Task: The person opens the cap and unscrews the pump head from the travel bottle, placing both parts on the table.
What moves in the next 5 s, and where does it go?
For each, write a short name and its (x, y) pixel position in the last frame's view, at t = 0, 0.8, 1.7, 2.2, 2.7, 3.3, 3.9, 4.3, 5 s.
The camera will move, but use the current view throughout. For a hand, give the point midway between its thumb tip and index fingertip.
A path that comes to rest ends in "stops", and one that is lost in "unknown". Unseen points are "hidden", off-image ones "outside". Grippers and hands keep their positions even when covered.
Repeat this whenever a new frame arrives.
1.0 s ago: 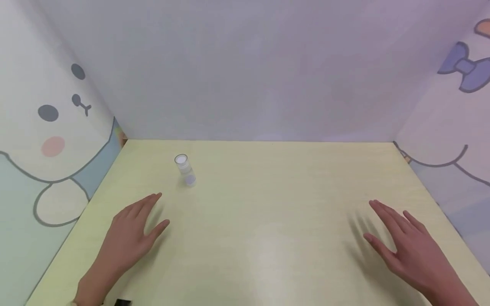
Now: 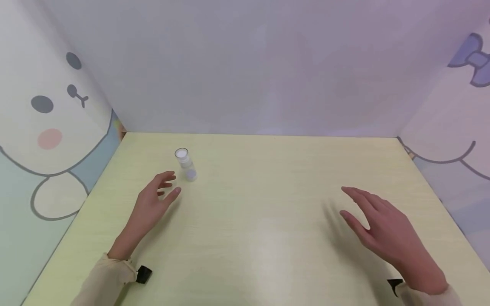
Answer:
small clear travel bottle: (189, 171) (189, 169) (196, 172) (203, 172) (213, 177) (227, 182) (243, 191) stops
clear plastic cap: (183, 156) (183, 156) (193, 157) (208, 159) (223, 163) (241, 172) (261, 181) (267, 187) (267, 180)
white pump head: (185, 160) (184, 159) (194, 161) (207, 163) (220, 167) (238, 173) (258, 184) (263, 189) (263, 182)
left hand: (174, 182) (185, 168) (194, 168) (204, 170) (216, 176) (232, 183) (250, 193) (255, 197) (253, 193)
right hand: (347, 205) (339, 200) (323, 187) (305, 181) (290, 181) (280, 181) (269, 186) (264, 191) (264, 184)

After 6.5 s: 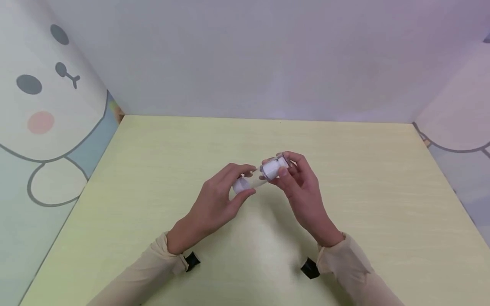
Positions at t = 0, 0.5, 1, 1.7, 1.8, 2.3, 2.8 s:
clear plastic cap: (277, 165) (277, 178) (274, 183) (275, 178) (276, 176) (277, 170) (280, 166)
white pump head: (273, 167) (273, 178) (270, 183) (270, 178) stops
right hand: (278, 164) (264, 182) (260, 188) (266, 178) (268, 175) (277, 171) (278, 170)

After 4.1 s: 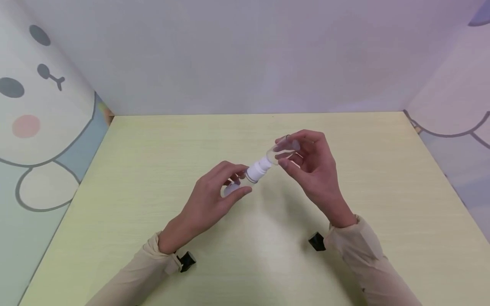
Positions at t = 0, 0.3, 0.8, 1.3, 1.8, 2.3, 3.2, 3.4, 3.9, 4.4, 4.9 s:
clear plastic cap: (284, 150) (286, 147) (292, 144) (296, 144) (302, 147) (308, 150) (315, 154) stops
right hand: (288, 150) (290, 147) (294, 145) (297, 147) (304, 148) (310, 150) (317, 151) (316, 151) (315, 148) (313, 146) (310, 143)

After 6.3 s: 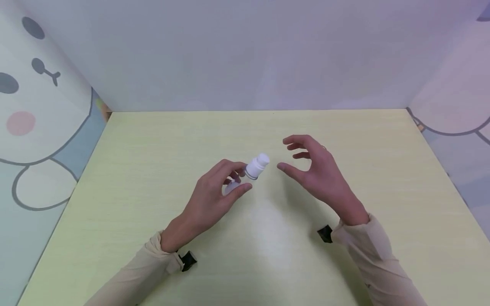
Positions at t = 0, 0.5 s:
right hand: (283, 155) (272, 167)

